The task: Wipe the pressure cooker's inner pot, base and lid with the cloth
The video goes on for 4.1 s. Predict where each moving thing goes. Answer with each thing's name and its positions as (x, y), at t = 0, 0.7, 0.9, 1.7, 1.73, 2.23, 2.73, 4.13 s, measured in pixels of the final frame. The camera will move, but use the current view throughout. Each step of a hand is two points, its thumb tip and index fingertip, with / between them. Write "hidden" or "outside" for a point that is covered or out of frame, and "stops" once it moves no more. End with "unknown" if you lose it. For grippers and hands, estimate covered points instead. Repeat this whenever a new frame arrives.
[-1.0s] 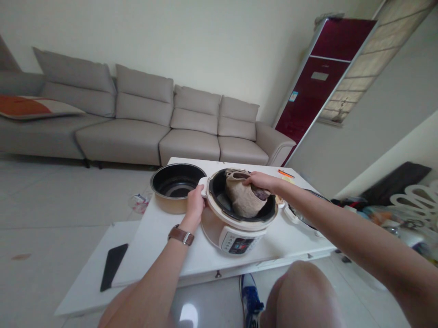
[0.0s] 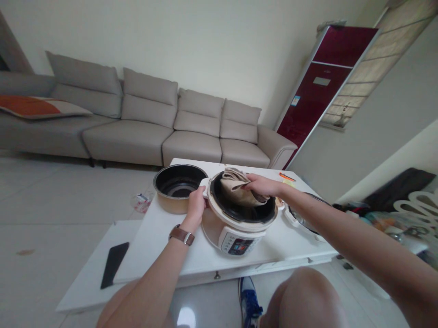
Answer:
beige patterned cloth: (238, 187) (240, 189) (250, 208) (245, 207) (245, 207) (247, 196) (234, 187) (249, 191)
right hand: (243, 190)/(234, 186) (260, 185)/(245, 188) (263, 202)/(252, 206) (260, 202)/(250, 205) (260, 204)/(250, 206) (254, 187)/(251, 187) (229, 176)/(233, 172) (252, 184)/(248, 181)

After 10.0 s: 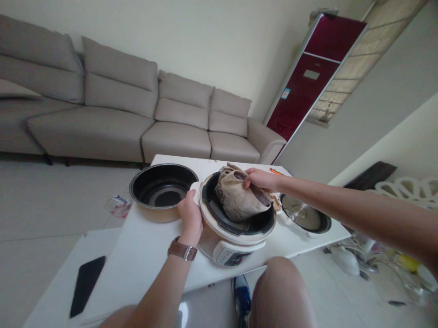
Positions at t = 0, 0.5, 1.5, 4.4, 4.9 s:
beige patterned cloth: (240, 194) (244, 212) (212, 195) hidden (238, 200)
left hand: (195, 189)/(196, 197) (195, 190)/(195, 199) (173, 189)/(191, 180) unknown
right hand: (246, 189)/(237, 184) (256, 215)/(247, 215) (236, 175)/(236, 175) (276, 196)/(271, 202) (276, 197)/(271, 202)

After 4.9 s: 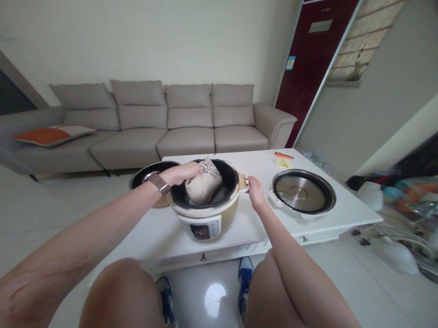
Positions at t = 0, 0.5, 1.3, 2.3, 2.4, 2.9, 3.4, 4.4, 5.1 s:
beige patterned cloth: (204, 183) (221, 186) hidden (208, 196) (209, 195) (217, 183) (223, 173) (205, 185) (209, 184)
left hand: (204, 175)/(206, 175) (223, 198)/(228, 194) unknown

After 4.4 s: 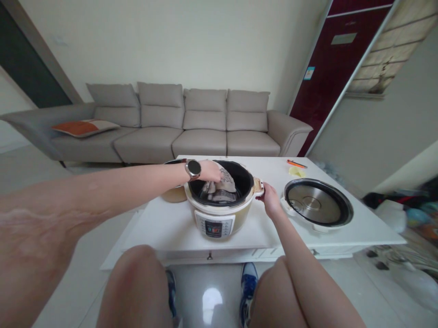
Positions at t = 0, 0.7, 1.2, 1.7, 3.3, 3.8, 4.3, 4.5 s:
beige patterned cloth: (220, 184) (225, 184) (212, 177) (220, 178) (230, 190) (220, 174) (223, 193) (219, 180)
left hand: (216, 178)/(214, 183) (231, 175)/(229, 181) (203, 173)/(202, 179) (207, 165)/(215, 170) (236, 197)/(237, 200) (223, 169)/(222, 172) (221, 190)/(222, 191) (222, 174)/(221, 178)

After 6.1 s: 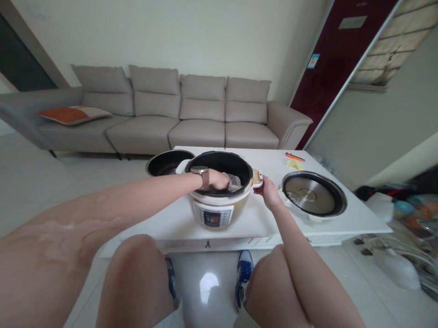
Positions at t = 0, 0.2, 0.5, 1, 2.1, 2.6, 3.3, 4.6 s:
beige patterned cloth: hidden (222, 177) (232, 176) (217, 176) (239, 172) (249, 144) (296, 174) (266, 212)
right hand: (260, 175)/(256, 181) (260, 174)/(256, 182) (261, 175)/(255, 182) (261, 174)/(255, 181) (262, 176)/(256, 184) (261, 174)/(256, 182) (323, 182)/(299, 174) (289, 201)/(288, 200)

